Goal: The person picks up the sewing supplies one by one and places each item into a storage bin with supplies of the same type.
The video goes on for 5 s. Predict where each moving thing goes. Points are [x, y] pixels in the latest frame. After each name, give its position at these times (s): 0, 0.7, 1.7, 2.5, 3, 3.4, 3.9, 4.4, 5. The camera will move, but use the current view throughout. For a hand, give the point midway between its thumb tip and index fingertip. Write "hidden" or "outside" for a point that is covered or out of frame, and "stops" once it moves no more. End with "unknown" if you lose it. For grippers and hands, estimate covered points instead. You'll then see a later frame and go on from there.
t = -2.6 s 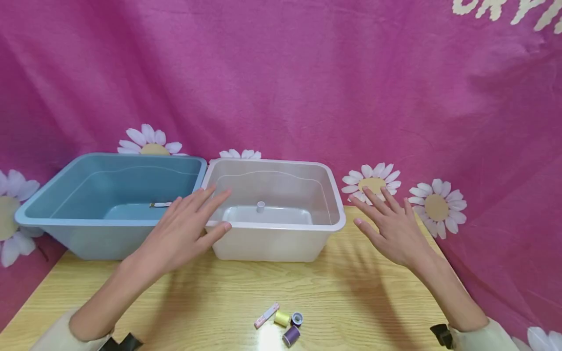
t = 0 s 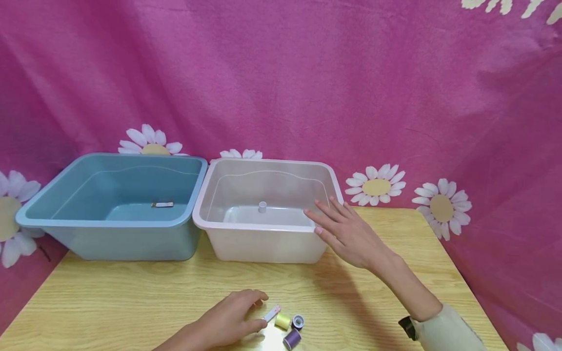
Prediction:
small pink and white clipper: [270, 316] [268, 317] [256, 310] [224, 272] [208, 256] [183, 234] [161, 212] [151, 203] [148, 197]
left hand: [273, 306] [271, 315] [256, 308] [228, 270] [210, 254] [187, 235] [164, 216] [154, 207] [152, 198]

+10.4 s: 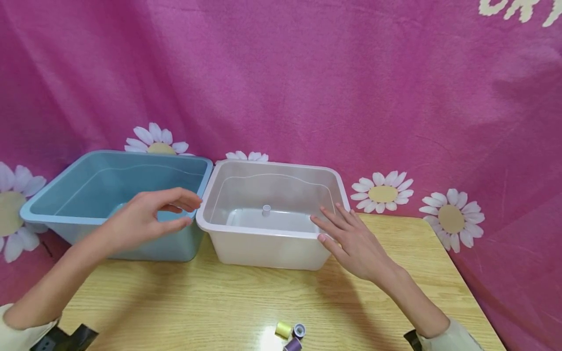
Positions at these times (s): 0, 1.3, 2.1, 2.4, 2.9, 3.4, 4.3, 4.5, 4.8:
yellow thread spool: [284, 331] [284, 331] [284, 331] [284, 331] [285, 328] [284, 328] [278, 320] [278, 311] [277, 301]
left hand: [206, 213] [270, 299] [282, 312] [286, 314] [289, 320] [288, 321] [284, 315] [284, 306] [283, 296]

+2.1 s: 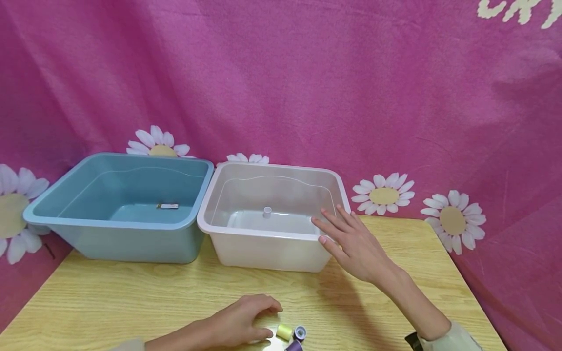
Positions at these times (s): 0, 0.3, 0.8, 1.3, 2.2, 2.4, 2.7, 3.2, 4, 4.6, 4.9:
yellow thread spool: [284, 332] [284, 332] [285, 330] [285, 330] [279, 322] [279, 313] [278, 304] [281, 285] [276, 251] [278, 227] [275, 213]
left hand: [283, 315] [287, 317] [290, 322] [289, 324] [285, 317] [285, 308] [284, 299] [284, 282] [281, 247] [282, 226] [281, 214]

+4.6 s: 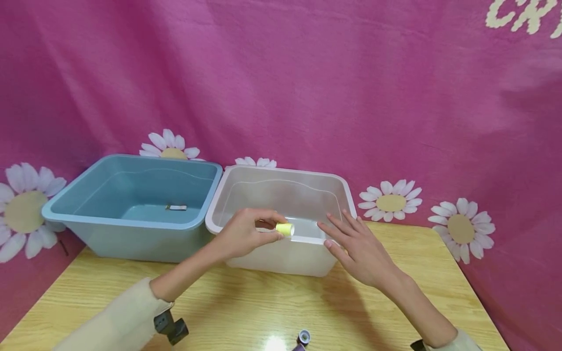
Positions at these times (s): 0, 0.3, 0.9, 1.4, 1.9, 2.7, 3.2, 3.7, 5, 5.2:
yellow thread spool: [284, 230] [282, 216] [282, 209] [278, 214] [276, 217] [277, 217] hidden hidden hidden hidden
left hand: [288, 229] [287, 218] [285, 211] [281, 215] [279, 218] [280, 217] [282, 207] [285, 193] [218, 210] [206, 213]

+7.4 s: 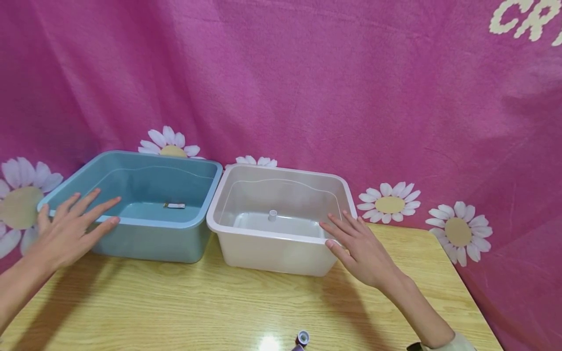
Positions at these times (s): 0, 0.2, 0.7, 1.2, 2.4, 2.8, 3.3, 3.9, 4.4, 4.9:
right hand: [325, 231] [326, 230] [335, 234] [336, 260] [306, 311] [302, 318] [302, 323] [301, 332] [303, 336] [304, 332]

